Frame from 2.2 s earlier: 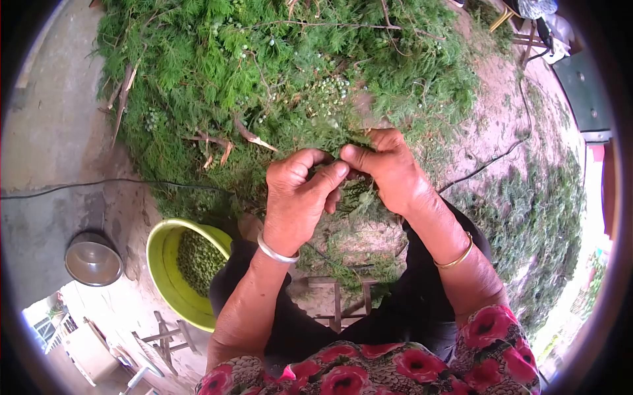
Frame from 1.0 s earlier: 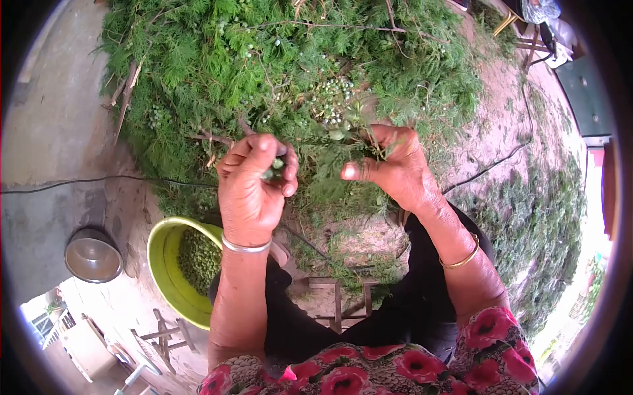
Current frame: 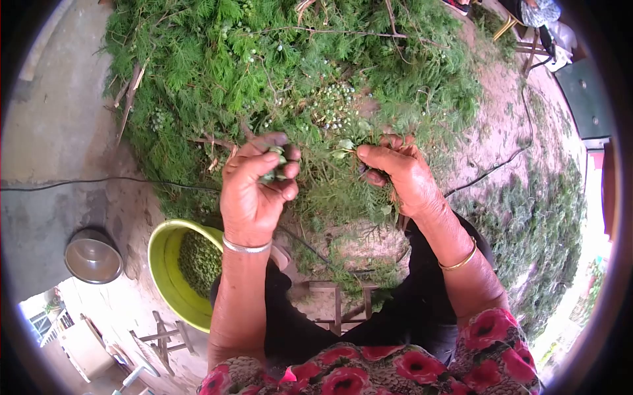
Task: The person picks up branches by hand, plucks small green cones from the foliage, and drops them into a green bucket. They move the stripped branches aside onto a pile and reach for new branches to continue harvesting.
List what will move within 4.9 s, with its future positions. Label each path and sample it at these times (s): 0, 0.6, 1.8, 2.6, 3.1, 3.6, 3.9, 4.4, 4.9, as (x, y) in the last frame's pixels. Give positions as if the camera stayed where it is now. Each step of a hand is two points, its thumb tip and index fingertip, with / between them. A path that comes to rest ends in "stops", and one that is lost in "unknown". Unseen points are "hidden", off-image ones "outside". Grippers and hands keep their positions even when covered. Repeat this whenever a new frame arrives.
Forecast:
green cypress branch: (360, 178) (360, 185) (360, 185) (354, 190) (362, 202) (364, 207) (363, 210) (365, 216) (360, 213)
handful of green cones: (274, 166) hidden (277, 175) (289, 187) (313, 218) (283, 186) (307, 175) (314, 178) (282, 177)
left hand: (270, 148)/(277, 141) (335, 165)/(330, 170) (275, 146)/(278, 151) (297, 167)/(302, 161) (336, 184)/(336, 182) (278, 164)/(288, 152) (337, 177)/(329, 163) (347, 189)/(336, 172) (301, 160)/(299, 149)
right hand: (362, 148)/(370, 166) (347, 169)/(351, 179) (360, 164)/(361, 169) (352, 171)/(357, 175) (352, 173)/(349, 180) (357, 178)/(358, 192) (350, 196)/(347, 205) (343, 203)/(350, 195) (341, 195)/(339, 191)

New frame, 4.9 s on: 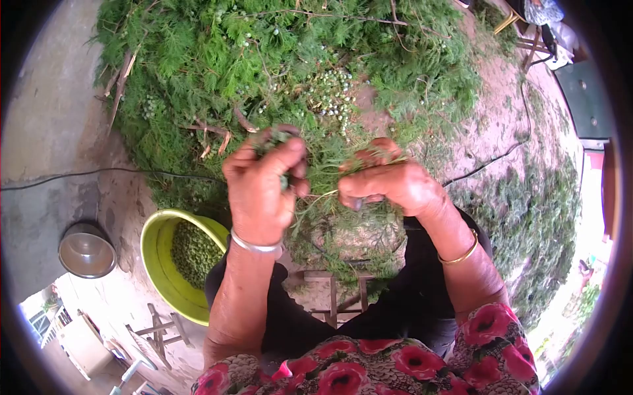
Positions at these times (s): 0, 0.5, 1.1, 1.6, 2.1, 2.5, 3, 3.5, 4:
green cypress branch: (362, 202) (375, 167) (379, 159) (389, 148) (382, 153) (365, 166) (381, 171) (385, 153) (349, 175)
handful of green cones: (279, 163) (305, 166) (342, 197) (340, 199) (313, 153) (320, 150) (332, 185) (321, 159) (317, 152)
left hand: (299, 144)/(297, 133) (270, 128)/(322, 134) (310, 134)/(362, 164) (343, 159)/(357, 184) (275, 130)/(316, 115) (287, 129)/(327, 119) (340, 151)/(344, 153) (306, 137)/(336, 129) (281, 128)/(325, 124)
right hand: (342, 183)/(340, 179) (352, 129)/(361, 137) (343, 163)/(343, 159) (365, 125)/(373, 123) (351, 139)/(357, 137) (341, 163)/(340, 156) (358, 140)/(356, 135) (373, 132)/(370, 122) (334, 171)/(339, 165)

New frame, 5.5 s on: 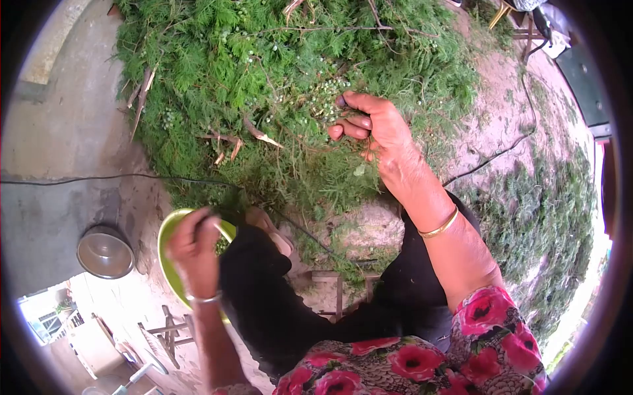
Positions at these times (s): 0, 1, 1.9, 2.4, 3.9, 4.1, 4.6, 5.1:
green cypress branch: (358, 170) (367, 156) (369, 149) (376, 152) (339, 142) (338, 133) (335, 137) (358, 151)
left hand: (211, 219)/(207, 212) (374, 172)/(359, 161) (372, 161)/(369, 163) (334, 148)/(348, 150) (304, 138)/(304, 121) (300, 138)/(299, 120) (326, 160)/(315, 121) (322, 148)/(321, 138)
right hand: (349, 92)/(344, 103) (374, 101)/(371, 102) (372, 94)/(367, 97) (385, 75)/(386, 87) (323, 151)/(330, 141) (323, 141)/(329, 128) (319, 146)/(332, 147) (359, 78)/(361, 97)

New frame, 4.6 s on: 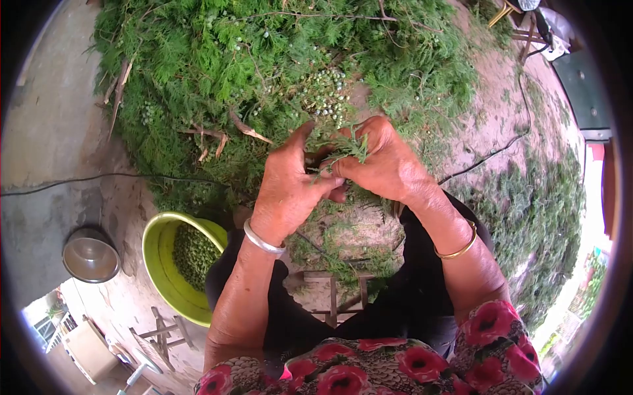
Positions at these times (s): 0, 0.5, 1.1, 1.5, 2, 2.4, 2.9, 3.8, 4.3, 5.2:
green cypress branch: (348, 150) (375, 169) (293, 159) (269, 158) (286, 149) (311, 133) (344, 129) (375, 96) hidden hidden
small cypress sprig with cones: hidden hidden hidden hidden hidden hidden hidden (271, 135) (303, 137) (289, 150)
left hand: (336, 176)/(321, 126) (331, 162)/(330, 148) (269, 127)/(275, 126) (276, 150)/(288, 131) (247, 156)/(266, 129) (261, 142)/(281, 131) (248, 114)/(282, 117) (270, 135)/(274, 138) (292, 139)/(297, 134) (256, 134)/(256, 140)
right hand: (329, 160)/(343, 161) (381, 81)/(383, 105) (330, 155)/(327, 153) (301, 154)/(325, 178) (321, 133)/(327, 146) (327, 123)/(328, 140) (359, 122)/(367, 115) (367, 103)/(384, 85) (325, 153)/(331, 141) (321, 154)/(343, 157)

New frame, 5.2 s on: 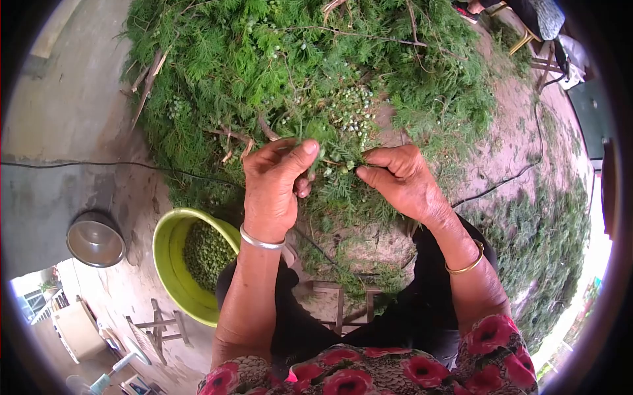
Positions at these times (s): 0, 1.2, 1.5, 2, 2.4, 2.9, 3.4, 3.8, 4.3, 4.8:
small cypress sprig with cones: (334, 163) (339, 159) (335, 165) (351, 168) (350, 167) (343, 150) (354, 154) (362, 159) (384, 163) (373, 138)
left hand: (306, 145)/(304, 150) (269, 153)/(279, 143) (314, 166)/(310, 146) (351, 176)/(345, 160) (336, 165)/(336, 158) (300, 145)/(322, 150) (337, 161)/(342, 149) (327, 158)/(329, 146) (362, 183)/(367, 180) (305, 149)/(311, 154)
right hand: (362, 170)/(381, 174) (368, 166)/(370, 165) (373, 168)/(358, 161) (362, 173)/(363, 173) (366, 171)/(371, 171) (375, 160)/(368, 159) (359, 171)/(361, 155) (374, 163)/(376, 156) (366, 169)/(374, 158) (387, 143)/(389, 142)

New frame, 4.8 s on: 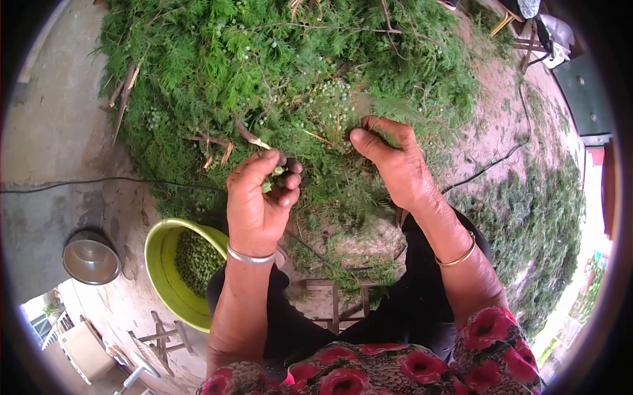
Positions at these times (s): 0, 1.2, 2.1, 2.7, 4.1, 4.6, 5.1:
left hand: (271, 152)/(278, 157) (323, 171)/(317, 140) (285, 159)/(275, 137) (318, 168)/(318, 159) (260, 150)/(271, 153) (300, 171)/(300, 163) (314, 166)/(311, 155)
right hand: (356, 137)/(360, 136) (346, 194)/(330, 189) (344, 165)/(344, 151) (349, 170)/(339, 153) (340, 165)/(346, 154) (339, 174)/(333, 155) (340, 173)/(334, 162)

